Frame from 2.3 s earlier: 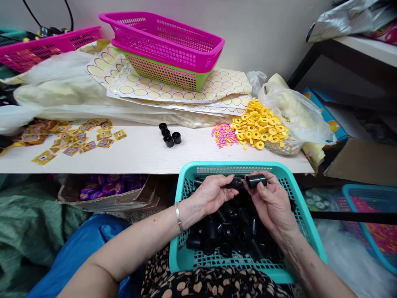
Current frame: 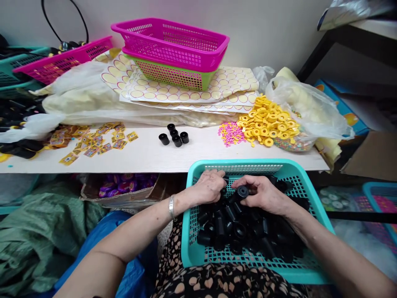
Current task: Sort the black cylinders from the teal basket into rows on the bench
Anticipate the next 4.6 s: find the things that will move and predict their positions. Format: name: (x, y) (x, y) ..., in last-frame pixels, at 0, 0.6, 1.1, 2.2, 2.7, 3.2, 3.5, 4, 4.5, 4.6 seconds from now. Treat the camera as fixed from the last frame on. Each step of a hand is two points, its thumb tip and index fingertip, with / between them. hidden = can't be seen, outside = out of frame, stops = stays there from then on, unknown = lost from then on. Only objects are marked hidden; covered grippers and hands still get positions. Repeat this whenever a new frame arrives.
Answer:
black plastic cylinder: (164, 139) (164, 139) (164, 139) (164, 139) (156, 133) hidden hidden hidden hidden hidden
black plastic cylinder: (243, 192) (249, 171) (251, 173) (161, 156) hidden hidden hidden hidden hidden hidden
black plastic cylinder: hidden hidden hidden hidden hidden hidden hidden (233, 187) (249, 186) (247, 186)
black plastic cylinder: (184, 137) (184, 137) (184, 137) (184, 137) (175, 131) hidden hidden hidden hidden hidden
black plastic cylinder: (177, 141) (177, 141) (177, 141) (177, 141) (170, 136) hidden hidden hidden hidden hidden
left hand: (217, 192)/(220, 192) (234, 189)/(236, 177) (242, 192)/(244, 182) (168, 152)/(159, 144) (166, 142)/(156, 128) (167, 141)/(152, 130) (201, 187)/(207, 193) (206, 189)/(214, 189) (233, 196)/(233, 187) (235, 196)/(236, 185)
right hand: (242, 202)/(234, 189) (253, 173)/(246, 165) (250, 179)/(251, 167) (214, 157)/(214, 158) (160, 144)/(175, 133) (198, 145)/(200, 144) (227, 194)/(217, 193) (235, 200)/(229, 192) (244, 195)/(236, 186) (244, 195)/(235, 187)

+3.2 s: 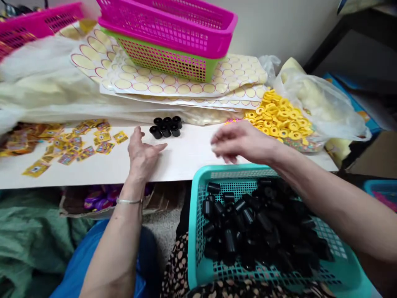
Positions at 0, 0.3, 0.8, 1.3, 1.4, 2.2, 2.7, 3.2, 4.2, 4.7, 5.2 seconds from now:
black plastic cylinder: hidden hidden (245, 198) (270, 204) (269, 204) (241, 195) (173, 147) (176, 140) stops
black plastic cylinder: hidden hidden hidden hidden hidden hidden hidden hidden (260, 205) (249, 206) (254, 208)
left hand: (165, 143)/(145, 129) (213, 202)/(221, 208) (215, 198)/(223, 198) (254, 213)/(251, 200) (257, 213)/(255, 198) (260, 211)/(262, 191) (184, 146)/(175, 140) unknown
right hand: (210, 152)/(211, 150) (239, 204)/(227, 202) (250, 212)/(242, 202) (266, 211)/(255, 200) (266, 210)/(255, 202) (241, 227)/(242, 176) (237, 211)/(241, 215) (241, 206)/(237, 207) (254, 214)/(248, 205) (250, 212)/(254, 211) (251, 219)/(254, 214)

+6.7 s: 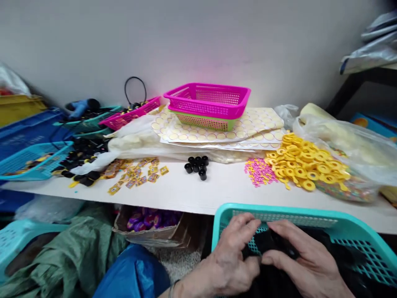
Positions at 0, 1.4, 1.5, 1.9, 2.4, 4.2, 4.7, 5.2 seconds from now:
black plastic cylinder: hidden hidden hidden (300, 246) (370, 296) outside hidden hidden
narrow black cylinder insert: hidden hidden hidden hidden hidden (316, 262) (290, 231) hidden
right hand: (265, 249)/(265, 231) (250, 236)/(240, 234) (248, 234)/(243, 237) (304, 253)/(291, 241) outside/(355, 281) outside unknown

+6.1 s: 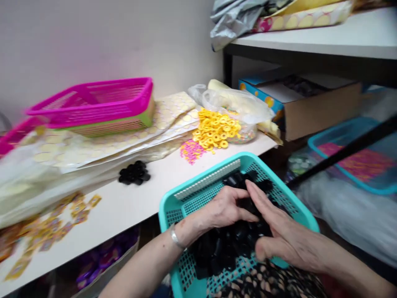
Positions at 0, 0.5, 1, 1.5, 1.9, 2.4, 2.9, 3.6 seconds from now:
black plastic cylinder: (249, 204) (123, 196) (131, 184) hidden hidden hidden hidden hidden
left hand: (261, 222)/(266, 204) (137, 191)/(130, 192) (150, 182)/(144, 180) (221, 188)/(226, 190) (227, 197)/(235, 195) (246, 199)/(258, 195) (248, 185)/(248, 176) (246, 189)/(245, 180)
right hand: (254, 245)/(249, 186) (242, 185)/(239, 183) (234, 201)/(235, 198) (238, 201)/(239, 201) (266, 204)/(270, 206) (265, 203)/(260, 198) (268, 202)/(264, 192) (261, 201)/(258, 198)

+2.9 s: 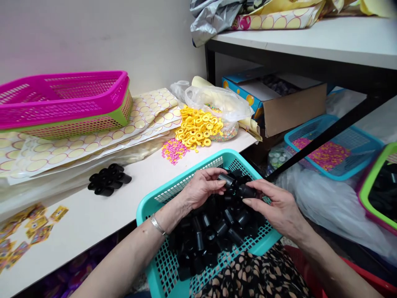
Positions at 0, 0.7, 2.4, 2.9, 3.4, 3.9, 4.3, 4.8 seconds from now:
black plastic cylinder: (247, 191) (241, 193) hidden (90, 196) stops
right hand: (247, 199)/(244, 189) (241, 199)/(238, 196) (231, 178)/(233, 176) (232, 183)/(222, 182) (227, 192)/(230, 193) (225, 203)/(222, 198) (210, 227)/(204, 216) (207, 224)/(197, 218)

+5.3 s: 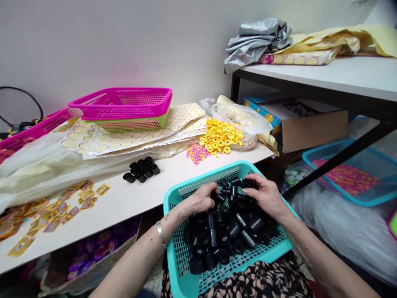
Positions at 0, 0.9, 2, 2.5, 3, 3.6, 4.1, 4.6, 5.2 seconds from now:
black plastic cylinder: (249, 184) (249, 190) (238, 193) (175, 182) (130, 174) (125, 174) stops
narrow black cylinder insert: (217, 198) (230, 185) hidden hidden hidden hidden hidden hidden hidden
black plastic cylinder: hidden hidden hidden hidden hidden (198, 189) (210, 179) (206, 183) (167, 185)
narrow black cylinder insert: hidden hidden hidden hidden hidden (170, 177) (190, 183) (199, 189) hidden
left hand: (213, 204)/(219, 196) (233, 193)/(235, 189) (248, 201)/(248, 189) unknown
right hand: (244, 189)/(243, 180) (246, 193)/(243, 184) (237, 199)/(237, 183) (239, 183)/(238, 181) (226, 198)/(222, 199) (200, 196)/(194, 186) (210, 184)/(205, 175) (208, 188)/(199, 178) (210, 197)/(205, 174)

